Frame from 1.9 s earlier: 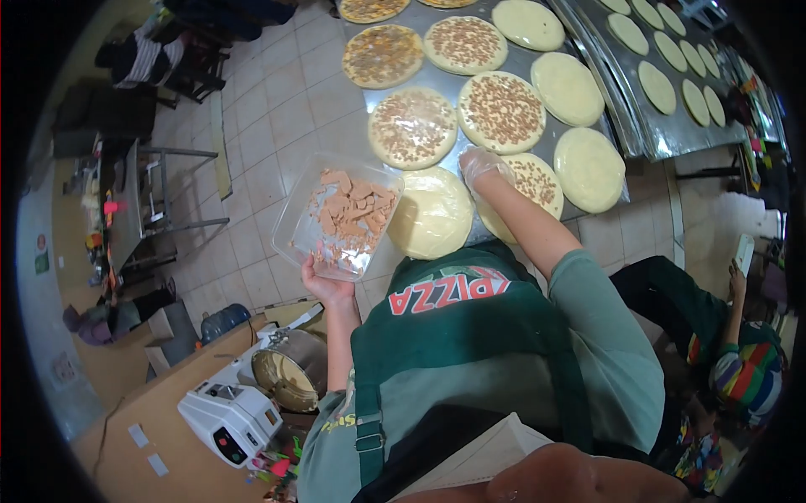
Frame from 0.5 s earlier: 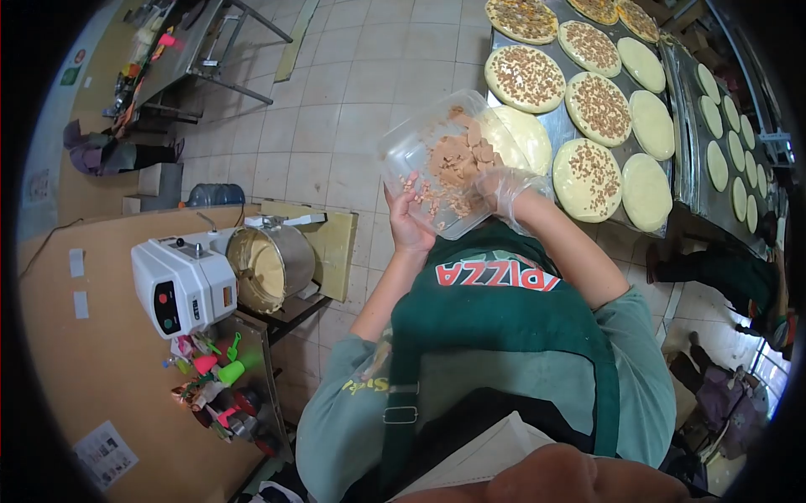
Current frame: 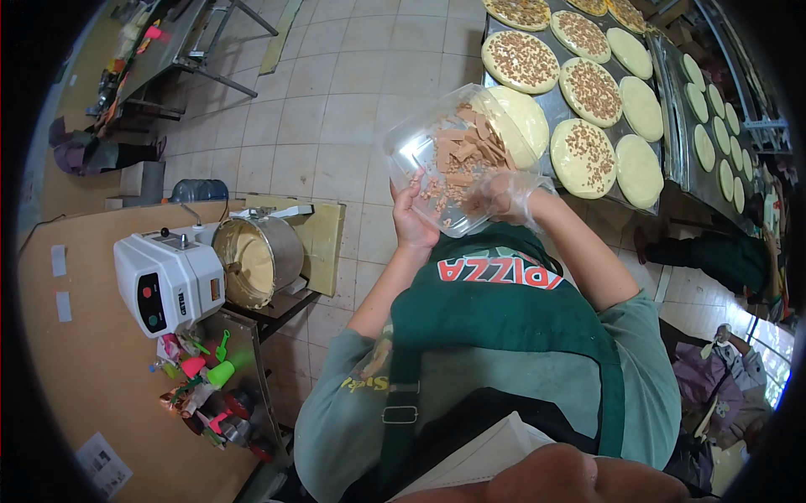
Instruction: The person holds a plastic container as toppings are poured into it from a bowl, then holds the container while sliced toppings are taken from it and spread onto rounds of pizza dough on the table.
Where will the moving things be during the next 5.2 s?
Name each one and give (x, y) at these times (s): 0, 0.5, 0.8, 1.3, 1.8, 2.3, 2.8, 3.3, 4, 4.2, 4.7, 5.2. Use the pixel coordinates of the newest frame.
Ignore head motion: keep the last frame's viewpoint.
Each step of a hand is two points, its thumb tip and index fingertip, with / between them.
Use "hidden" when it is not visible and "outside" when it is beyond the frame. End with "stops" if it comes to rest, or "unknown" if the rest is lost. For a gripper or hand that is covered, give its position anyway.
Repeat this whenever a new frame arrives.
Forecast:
clear plastic container of sliced sausage: (453, 160) (468, 154) (502, 152) (536, 149) (578, 154) (478, 152) (454, 161) (443, 149) (438, 146) (440, 142) (454, 143) (476, 141)
handful of chopped sausage bits: hidden hidden hidden (504, 188) (583, 162) (598, 149) (568, 141) (597, 168) (580, 172) (596, 170) (584, 176) (596, 144)
left hand: (411, 187)/(419, 168) (425, 185)/(425, 159) (454, 178)/(458, 156) (500, 161)/(471, 138) (546, 151)/(529, 139) (443, 174)/(447, 167) (418, 190)/(424, 182) (403, 172)/(409, 166) (401, 166)/(407, 162) (402, 163)/(406, 160) (417, 161)/(421, 158) (444, 163)/(429, 155)
right hand: (494, 206)/(474, 195) (495, 191)/(491, 183) (472, 190)/(464, 173) (511, 202)/(505, 189) (583, 163)/(570, 156) (593, 141)/(588, 140) (563, 147)/(563, 140) (596, 164)/(592, 160) (576, 174)/(578, 170) (591, 172)/(590, 166) (580, 180)/(581, 175) (591, 147)/(588, 140)

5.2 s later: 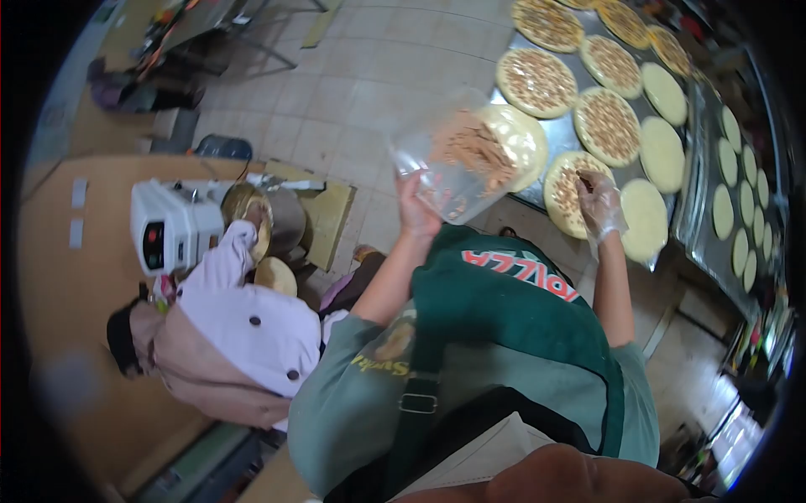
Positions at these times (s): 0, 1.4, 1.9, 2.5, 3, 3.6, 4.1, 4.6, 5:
clear plastic container of sliced sausage: (456, 157) (529, 191) (519, 177) (487, 166) (512, 277) (521, 302) (543, 286) (572, 276) (585, 271)
left hand: (417, 175)/(410, 163) (503, 202)/(475, 181) (487, 187)/(460, 173) (451, 201)/(456, 186) (498, 322)/(487, 301) (508, 348)/(500, 328) (527, 328)/(515, 308) (558, 322)/(529, 302) (569, 315)/(544, 290)
right hand: (577, 185)/(577, 177) (510, 244)/(503, 233) (597, 184)/(583, 175) (571, 210)/(567, 204) (583, 216)/(578, 211) (573, 221)/(568, 214) (599, 249)/(589, 242) (579, 272)/(570, 264) (575, 271)/(560, 250)

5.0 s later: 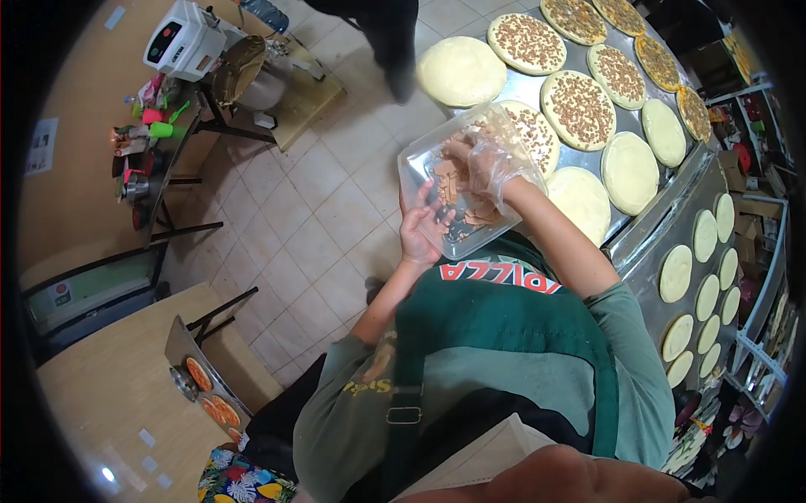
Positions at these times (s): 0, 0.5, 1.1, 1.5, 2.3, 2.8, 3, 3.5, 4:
clear plastic container of sliced sausage: (467, 180) (464, 175) (472, 174) (467, 171) (481, 181) (446, 203) (444, 206) (422, 181) (401, 158)
left hand: (425, 210)/(416, 180) (422, 202)/(422, 175) (432, 197)/(440, 178) (427, 195)/(432, 172) (430, 200)/(440, 176) (402, 219)/(396, 193) (402, 223)/(396, 199) unknown
right hand: (460, 182)/(451, 149) (473, 190)/(466, 165) (467, 160)/(461, 140) (498, 192)/(490, 179) (493, 147)/(495, 145) (480, 244)/(482, 237) (463, 252)/(461, 244) (476, 169)/(473, 172) (510, 155)/(506, 153)

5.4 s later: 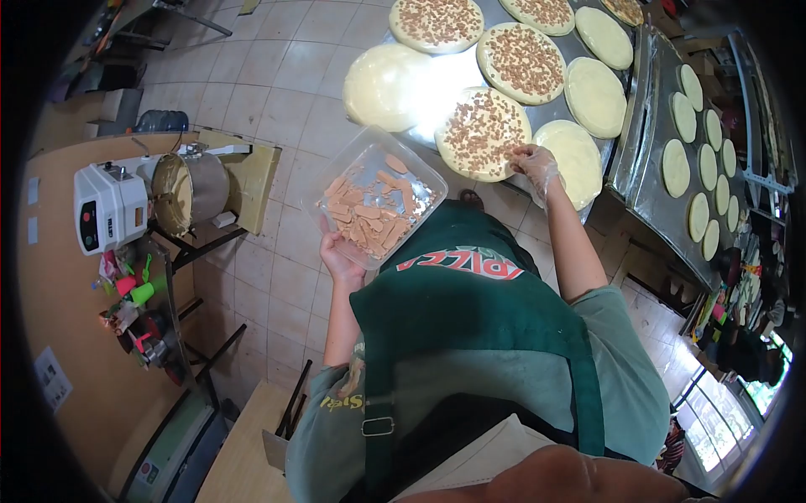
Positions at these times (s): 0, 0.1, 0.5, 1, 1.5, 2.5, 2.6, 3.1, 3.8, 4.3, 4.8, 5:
clear plastic container of sliced sausage: (377, 199) (377, 198) (378, 196) (376, 195) (374, 195) (391, 171) (391, 172) (414, 169) (413, 169) (410, 167) (446, 159) (448, 157)
right hand: (510, 157)/(512, 154) (509, 161)/(510, 159) (503, 166)/(505, 164) (524, 143)/(526, 140) (503, 136)/(507, 131) (437, 195)/(423, 192) (438, 199)/(421, 195) (405, 234)/(406, 226) (433, 193)/(431, 181) (493, 132)/(484, 129) (464, 140)/(447, 148) (465, 151)/(452, 156)

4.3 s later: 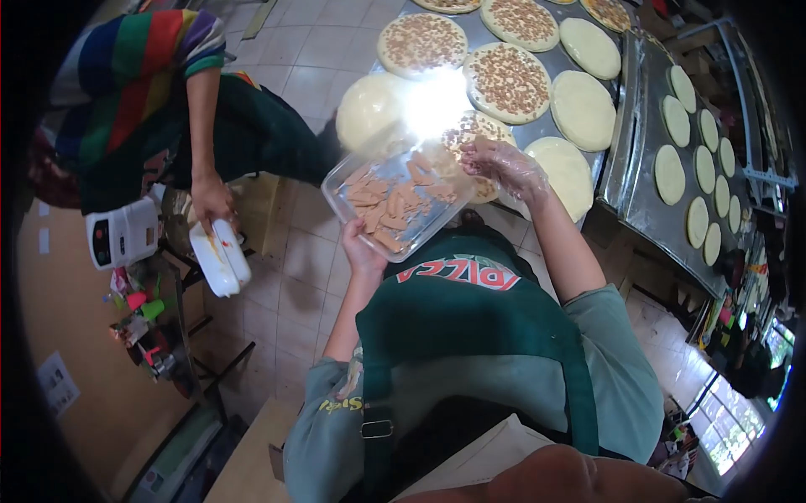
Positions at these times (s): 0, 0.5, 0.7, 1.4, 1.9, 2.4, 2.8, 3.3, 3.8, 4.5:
clear plastic container of sliced sausage: (398, 192) (431, 184) (433, 182) (361, 202) (353, 210) (351, 211) (353, 213) (376, 199) (387, 195) (403, 200)
left hand: (362, 219)/(367, 198) (389, 205)/(388, 182) (393, 206)/(391, 182) (333, 235)/(337, 213) (327, 247)/(331, 225) (324, 247)/(324, 227) (328, 249)/(326, 228) (347, 240)/(329, 215) (358, 239)/(338, 210) (369, 238)/(353, 207)
right hand: (471, 157)/(465, 153) (444, 166)/(429, 174) (445, 176)/(433, 182) (480, 138)/(478, 135) (496, 134)/(496, 131) (490, 119)/(488, 114) (469, 117)/(466, 113) (412, 184)/(407, 180) (411, 207)/(399, 196) (408, 239)/(392, 226)

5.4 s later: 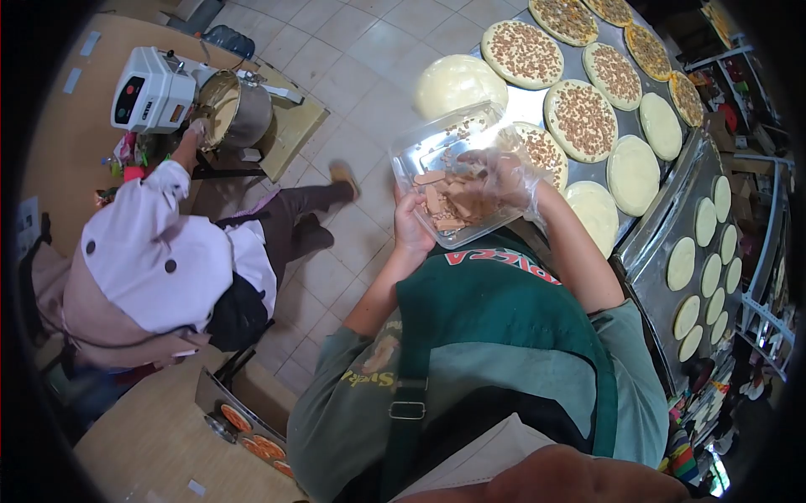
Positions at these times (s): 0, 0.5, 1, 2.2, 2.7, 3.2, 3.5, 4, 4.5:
clear plastic container of sliced sausage: (461, 175) (458, 175) (469, 182) (477, 169) (460, 169) (407, 180) (396, 181) stops
left hand: (420, 199)/(418, 170) (420, 197)/(424, 170) (419, 199)/(423, 170) (430, 179)/(432, 155) (410, 172)/(431, 159) (365, 197)/(376, 176) (355, 205)/(349, 181) stops
right hand: (477, 182)/(469, 164) (471, 202)/(459, 185) (486, 169)/(480, 156) (449, 209)/(439, 198) (453, 181)/(449, 176) (531, 155)/(526, 157) (532, 141)/(531, 137) (518, 133)/(511, 129) (505, 142)/(495, 138)

